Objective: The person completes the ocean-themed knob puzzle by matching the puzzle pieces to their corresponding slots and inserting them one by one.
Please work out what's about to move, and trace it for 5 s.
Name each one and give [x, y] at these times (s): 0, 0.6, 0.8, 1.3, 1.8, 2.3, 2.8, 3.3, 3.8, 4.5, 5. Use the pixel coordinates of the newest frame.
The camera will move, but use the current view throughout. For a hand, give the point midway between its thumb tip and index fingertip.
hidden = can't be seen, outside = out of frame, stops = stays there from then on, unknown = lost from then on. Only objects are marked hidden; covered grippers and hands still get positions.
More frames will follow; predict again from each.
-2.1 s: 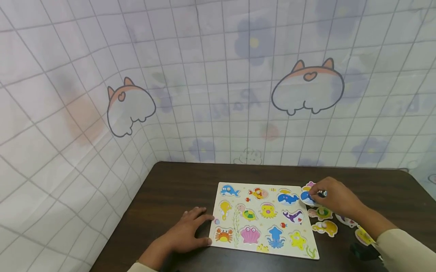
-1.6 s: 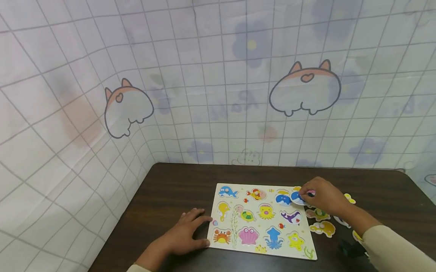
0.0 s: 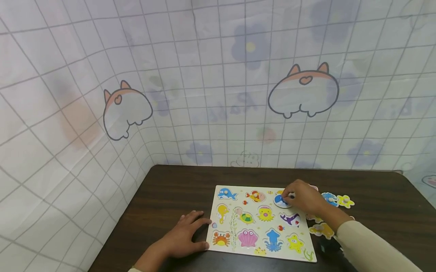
yellow seahorse puzzle piece: [322, 230] [322, 230] [322, 230] [322, 230] [322, 230] [322, 230] [319, 230] [318, 222] [308, 218] [291, 214] [279, 212]
right hand: [279, 196] [279, 198] [280, 198] [290, 202] [303, 213] [313, 226] [315, 227] [314, 221] [303, 217] [287, 212] [275, 210]

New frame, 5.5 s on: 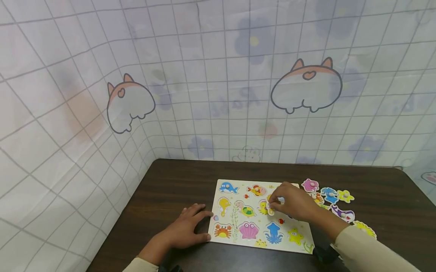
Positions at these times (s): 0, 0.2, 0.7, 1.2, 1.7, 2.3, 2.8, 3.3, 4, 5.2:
yellow seahorse puzzle piece: [270, 206] [267, 205] [259, 204] [251, 202] [245, 203] [238, 205] [232, 205] [226, 206] stops
right hand: [267, 204] [264, 203] [257, 202] [249, 201] [243, 200] [235, 202] [229, 202] [224, 203] [220, 204] [246, 206]

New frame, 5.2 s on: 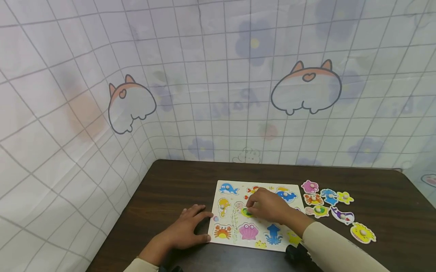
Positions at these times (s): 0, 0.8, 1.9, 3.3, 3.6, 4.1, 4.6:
green turtle puzzle piece: [318, 211] [318, 211] [318, 211] [318, 207] [310, 208] [298, 207] [284, 209]
right hand: [246, 207] [271, 207] [305, 207] [312, 207] [307, 207] [295, 207] [281, 205]

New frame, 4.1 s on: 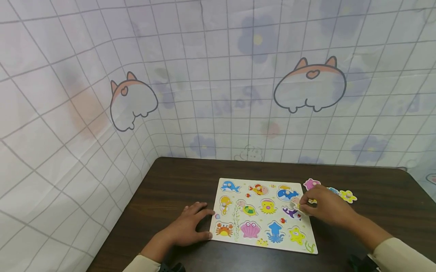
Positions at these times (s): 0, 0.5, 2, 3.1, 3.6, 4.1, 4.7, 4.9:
green turtle puzzle piece: [300, 206] [286, 208] [260, 207] [247, 208] stops
right hand: [297, 205] [283, 204] [258, 205] [246, 205] [244, 207] [244, 207] [245, 207] [249, 208]

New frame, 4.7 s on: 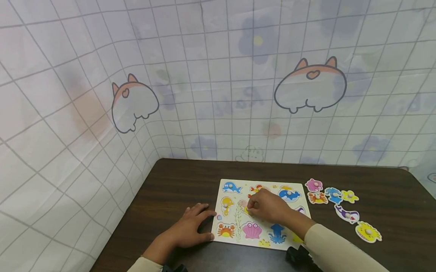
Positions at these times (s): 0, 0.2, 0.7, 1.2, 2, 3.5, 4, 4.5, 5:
right hand: [247, 208] [251, 208] [265, 207] [280, 203] [311, 206] [349, 222] [356, 228] stops

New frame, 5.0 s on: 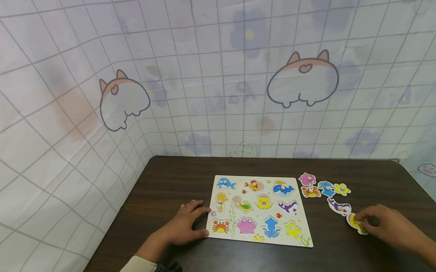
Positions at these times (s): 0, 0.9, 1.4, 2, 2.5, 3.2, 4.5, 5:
yellow octopus puzzle piece: [357, 223] [337, 212] [323, 209] [310, 207] [300, 206] [289, 205] [269, 201] [264, 201]
right hand: [351, 220] [332, 211] [320, 208] [304, 206] [295, 204] [283, 203] [266, 199] [261, 199]

